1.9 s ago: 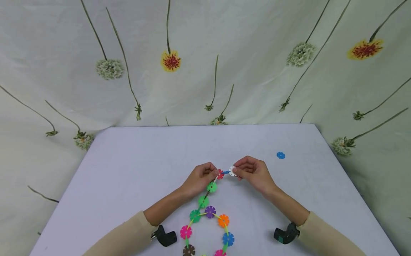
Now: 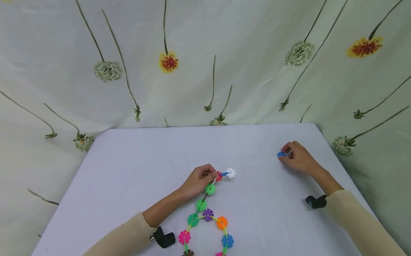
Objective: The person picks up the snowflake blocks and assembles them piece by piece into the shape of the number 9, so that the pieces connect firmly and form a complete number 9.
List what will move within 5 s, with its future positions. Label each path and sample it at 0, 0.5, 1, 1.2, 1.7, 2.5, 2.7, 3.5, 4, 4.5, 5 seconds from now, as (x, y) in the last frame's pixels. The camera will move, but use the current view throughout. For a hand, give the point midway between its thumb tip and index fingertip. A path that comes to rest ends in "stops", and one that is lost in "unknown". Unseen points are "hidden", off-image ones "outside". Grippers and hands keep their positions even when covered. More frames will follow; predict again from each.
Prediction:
blue snowflake block: (281, 155) (272, 157) (253, 164) (246, 168) (237, 171) (236, 171) (236, 171) (236, 174) (236, 171) hidden hidden
left hand: (209, 176) (209, 175) (208, 174) (208, 174) (207, 175) (208, 175) (209, 176) (210, 176) (210, 175) (204, 178) (195, 199)
right hand: (273, 155) (266, 155) (246, 164) (239, 168) (230, 170) (229, 172) (228, 172) (229, 175) (225, 170) (208, 179) (210, 180)

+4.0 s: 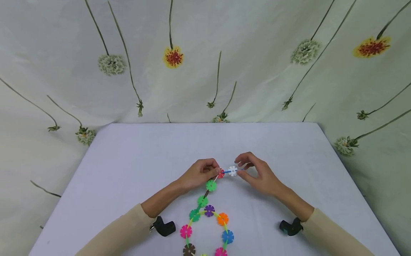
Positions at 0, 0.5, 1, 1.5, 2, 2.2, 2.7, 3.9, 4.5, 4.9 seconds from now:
multicolored snowflake block assembly: (209, 210) (209, 210) (209, 210) (208, 206) (208, 206) (208, 205) (208, 205) (209, 202) (214, 202) (216, 203)
white snowflake block: (232, 171) (234, 175) (235, 174) (237, 175) (237, 174) (237, 173) (237, 173) (243, 181) hidden hidden
blue snowflake block: (240, 169) hidden hidden hidden hidden hidden hidden hidden (262, 202) (262, 203)
left hand: (212, 172) (207, 175) (197, 196) (198, 193) (198, 192) (198, 191) (198, 191) (204, 189) (213, 190) (183, 206)
right hand: (227, 167) (210, 176) (212, 177) (213, 177) (213, 176) (213, 174) (213, 174) (220, 181) (215, 191) (215, 192)

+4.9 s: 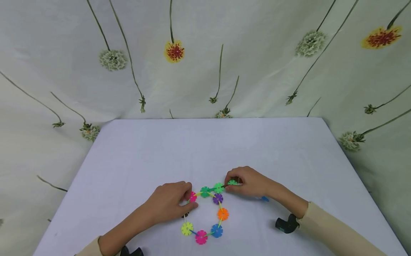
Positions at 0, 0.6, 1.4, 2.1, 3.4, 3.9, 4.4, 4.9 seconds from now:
multicolored snowflake block assembly: (218, 198) (219, 194) (226, 180) (234, 163) stops
white snowflake block: hidden (260, 208) (244, 224) (237, 204) (239, 202) stops
blue snowflake block: (265, 199) (267, 217) (242, 234) (233, 211) (234, 209) (232, 206) (233, 208) (236, 209)
left hand: (185, 202) (185, 185) (200, 147) (219, 129) (211, 140) (211, 140) (211, 141) (227, 150)
right hand: (218, 188) (222, 188) (229, 186) (235, 172) (240, 168) stops

